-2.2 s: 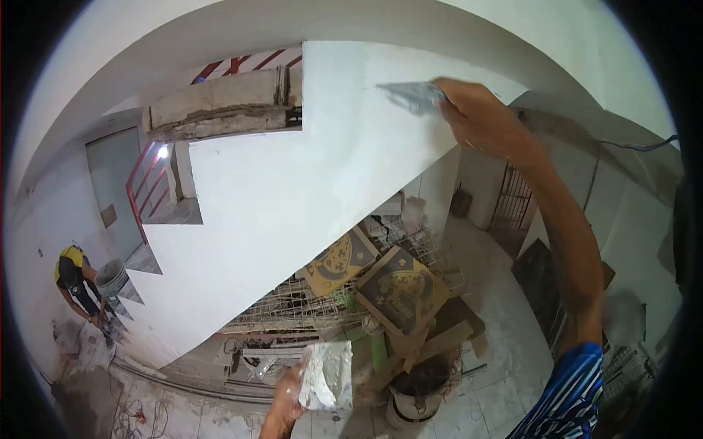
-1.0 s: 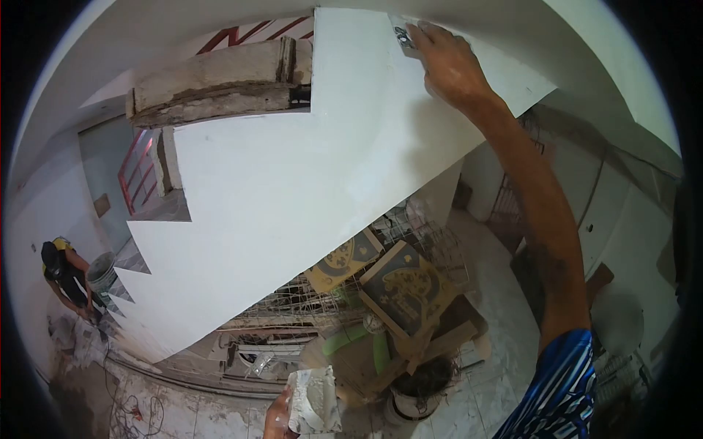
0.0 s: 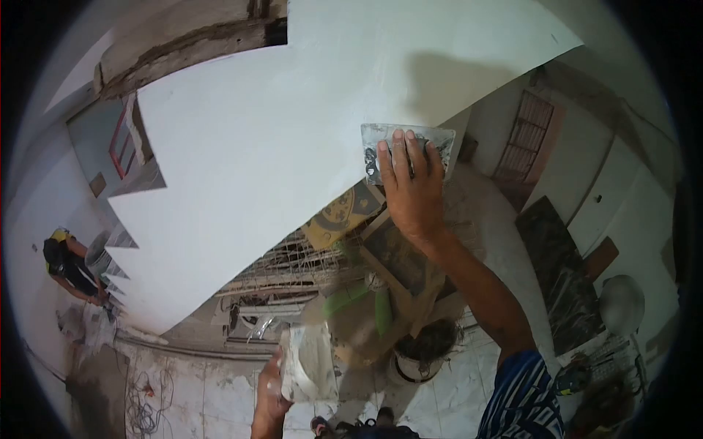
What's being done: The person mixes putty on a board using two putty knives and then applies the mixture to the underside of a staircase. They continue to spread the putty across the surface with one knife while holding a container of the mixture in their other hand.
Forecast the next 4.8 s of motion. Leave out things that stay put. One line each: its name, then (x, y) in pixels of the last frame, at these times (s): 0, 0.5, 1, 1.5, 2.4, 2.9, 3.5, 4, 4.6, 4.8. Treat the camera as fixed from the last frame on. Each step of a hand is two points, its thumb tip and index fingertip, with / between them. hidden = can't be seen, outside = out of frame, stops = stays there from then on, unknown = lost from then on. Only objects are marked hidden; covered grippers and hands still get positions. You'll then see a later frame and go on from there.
metal putty knife with black grip: (408, 154) (354, 351) (359, 369) (491, 126) outside (467, 74) (416, 276) (392, 361) (468, 259) (561, 93)
wide putty knife heaped with white putty: (308, 362) (307, 341) (321, 338) (321, 340) (315, 360) (319, 352) (326, 333) (337, 341) (336, 340) (335, 351)
left hand: (277, 348)/(299, 342) (274, 321)/(295, 315) (293, 321)/(315, 318) (288, 323)/(308, 315) (281, 347)/(299, 340) (292, 337)/(312, 331) (290, 320)/(312, 313) (310, 318)/(335, 311) (304, 323)/(323, 312) (301, 333)/(320, 323)
right hand: (391, 173)/(384, 146) (376, 356)/(348, 352) (386, 382)/(358, 379) (510, 137)/(486, 108) (500, 4)/outside (459, 93)/(454, 59) (453, 277)/(415, 267) (408, 376)/(381, 373) (517, 257)/(487, 238) (580, 103)/(568, 92)

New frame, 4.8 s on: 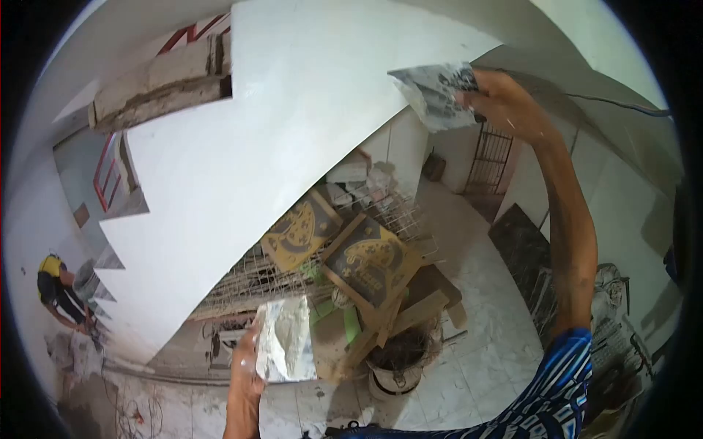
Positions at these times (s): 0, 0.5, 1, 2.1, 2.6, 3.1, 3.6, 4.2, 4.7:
metal putty knife with black grip: (439, 93) (421, 22) (413, 25) (352, 289) (341, 324) (392, 280) (465, 49) (453, 36) (442, 91)
wide putty knife heaped with white putty: (286, 340) (287, 350) (282, 347) (298, 312) (302, 323) (305, 322) (304, 346) (300, 347) (310, 335)
left hand: (255, 323)/(273, 317) (256, 338)/(272, 332) (251, 335)/(267, 331) (272, 291)/(292, 287) (280, 299)/(301, 297) (276, 305)/(294, 302) (273, 329)/(290, 326) (272, 343)/(275, 328) (280, 321)/(296, 318)
right hand: (455, 95)/(451, 90) (442, 37)/(433, 22) (421, 40)/(407, 13) (372, 291)/(345, 287) (361, 336)/(337, 330) (424, 268)/(405, 266) (485, 69)/(479, 54) (455, 47)/(449, 26) (441, 106)/(435, 82)

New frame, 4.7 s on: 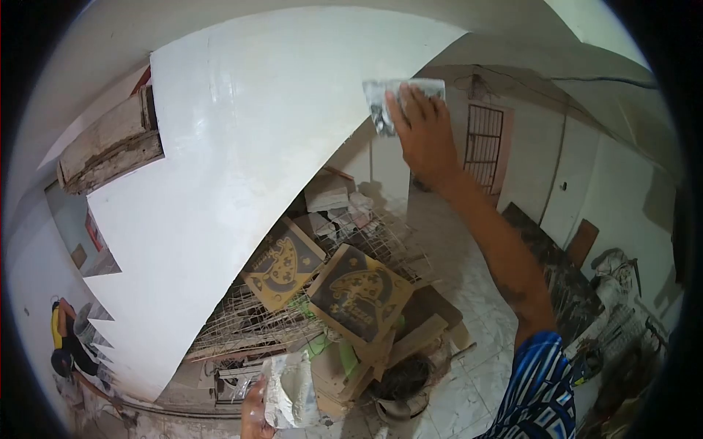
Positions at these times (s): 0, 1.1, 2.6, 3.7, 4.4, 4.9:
metal putty knife with black grip: (402, 105) (426, 97) (447, 73) (457, 42) (433, 38) (424, 114)
wide putty knife heaped with white putty: (290, 390) (308, 391) (325, 395) (333, 398) stops
left hand: (257, 378)/(275, 372) (274, 380)/(290, 373) (287, 385)/(304, 378) (297, 389)/(312, 380) unknown
right hand: (405, 124)/(392, 95) (442, 112)/(419, 87) (457, 90)/(442, 64) (461, 57)/(450, 30) (447, 62)/(428, 23) (436, 131)/(419, 106)

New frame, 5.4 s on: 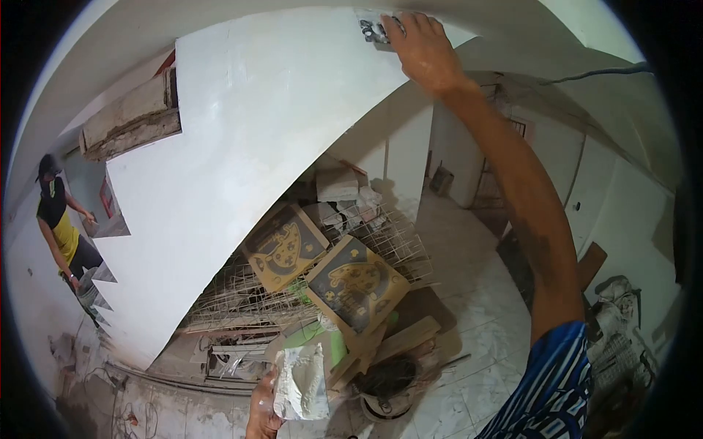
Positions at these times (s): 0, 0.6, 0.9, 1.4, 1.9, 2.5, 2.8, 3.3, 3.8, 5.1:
metal putty knife with black grip: (390, 27) (384, 123) (415, 46) (383, 132) (352, 24) (348, 138) (368, 96) (382, 88) (315, 51) (277, 91)
wide putty knife heaped with white putty: (300, 382) (289, 382) (281, 388) (278, 389) (275, 390) (271, 388) (266, 394) (273, 393) (275, 390) (257, 397)
left hand: (271, 369)/(289, 365) (260, 368)/(279, 365) (251, 373)/(269, 368) unknown
right hand: (414, 49)/(388, 17) (395, 139)/(371, 114) (427, 62)/(408, 33) (398, 150)/(377, 127) (381, 38)/(353, 11) (358, 154)/(340, 129) (392, 110)/(369, 80) (403, 102)/(384, 77) (348, 63)/(324, 36) (300, 102)/(281, 77)

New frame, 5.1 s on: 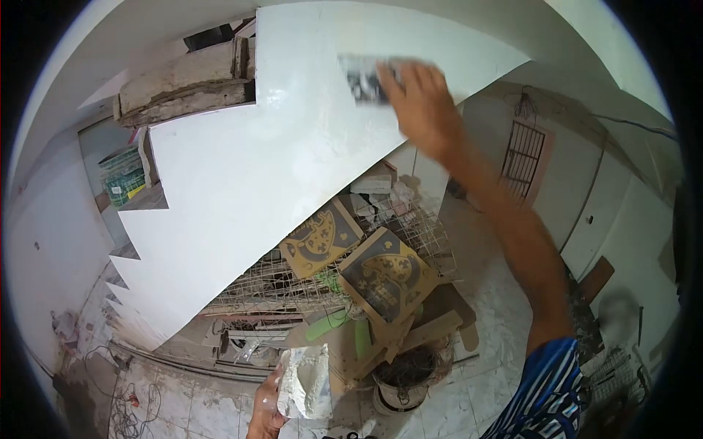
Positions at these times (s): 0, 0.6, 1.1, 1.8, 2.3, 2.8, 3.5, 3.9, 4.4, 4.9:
metal putty knife with black grip: (377, 80) (366, 85) (354, 196) (322, 16) (324, 77) (331, 230) (285, 377) (311, 376) (383, 90) (409, 19)
wide putty knife heaped with white putty: (304, 382) (295, 381) (290, 386) (275, 388) (277, 384) (263, 365) (274, 344) (280, 346) (283, 349) (279, 366)
left hand: (277, 367)/(296, 362) (267, 365)/(287, 361) (262, 371)/(281, 364) (249, 376)/(267, 369) (248, 369)/(266, 362) (235, 354)/(256, 350) (248, 335)/(268, 333) (250, 336)/(268, 333) (251, 336)/(270, 330) (244, 352)/(263, 346)
right hand: (397, 94)/(384, 68) (377, 99)/(365, 75) (365, 208)/(355, 182) (346, 29)/(325, 6) (338, 86)/(324, 66) (337, 244)/(325, 222) (316, 373)/(285, 368) (346, 374)/(313, 374) (418, 108)/(397, 92) (439, 31)/(420, 9)

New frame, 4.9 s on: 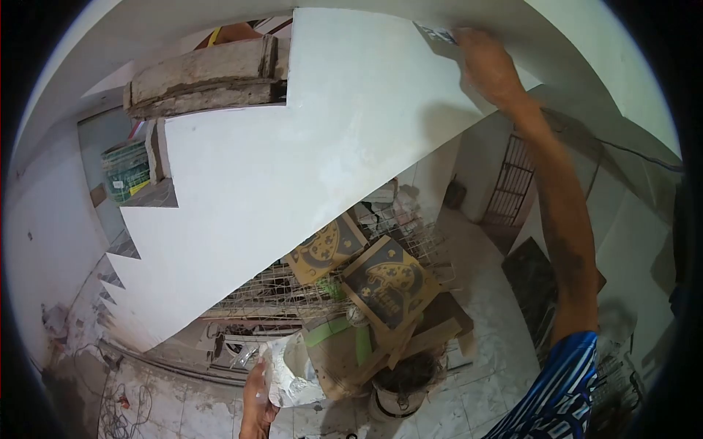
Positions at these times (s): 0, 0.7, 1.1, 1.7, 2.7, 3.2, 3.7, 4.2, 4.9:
metal putty knife with black grip: (442, 40) (425, 95) (422, 41) (398, 31) (395, 36) (395, 30) (389, 47) (396, 85) (407, 100)
left hand: (258, 359)/(276, 352) (271, 359)/(288, 353) (268, 367)/(283, 362) (262, 366)/(278, 360) (261, 375)/(277, 369) (260, 371)/(277, 367) (263, 368)/(280, 363) stops
right hand: (468, 54)/(453, 31) (446, 102)/(432, 76) (438, 58)/(430, 38) (418, 48)/(411, 33) (408, 55)/(393, 28) (411, 45)/(398, 23) (412, 60)/(395, 39) (423, 98)/(406, 78) (434, 114)/(418, 88)

